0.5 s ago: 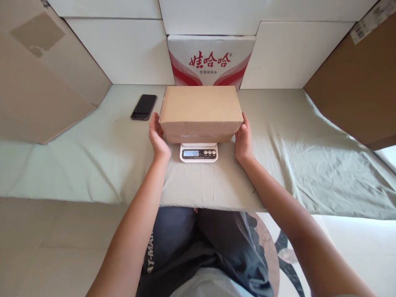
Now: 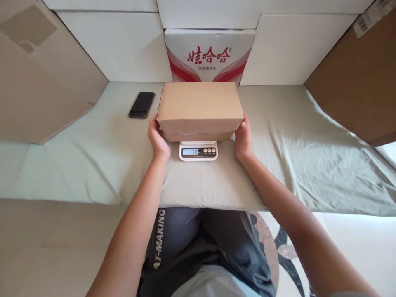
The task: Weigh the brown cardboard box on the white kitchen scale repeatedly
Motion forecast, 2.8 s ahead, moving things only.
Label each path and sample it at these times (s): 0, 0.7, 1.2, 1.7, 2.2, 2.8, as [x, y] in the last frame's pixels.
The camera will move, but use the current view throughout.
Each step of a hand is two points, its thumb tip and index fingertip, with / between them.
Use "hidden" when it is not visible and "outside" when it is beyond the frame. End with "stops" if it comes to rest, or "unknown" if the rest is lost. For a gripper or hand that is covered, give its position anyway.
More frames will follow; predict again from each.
left hand: [147, 117]/[162, 114] [147, 118]/[163, 113] [147, 119]/[164, 113] [146, 119]/[164, 114] [141, 121]/[165, 119] [147, 122]/[165, 124]

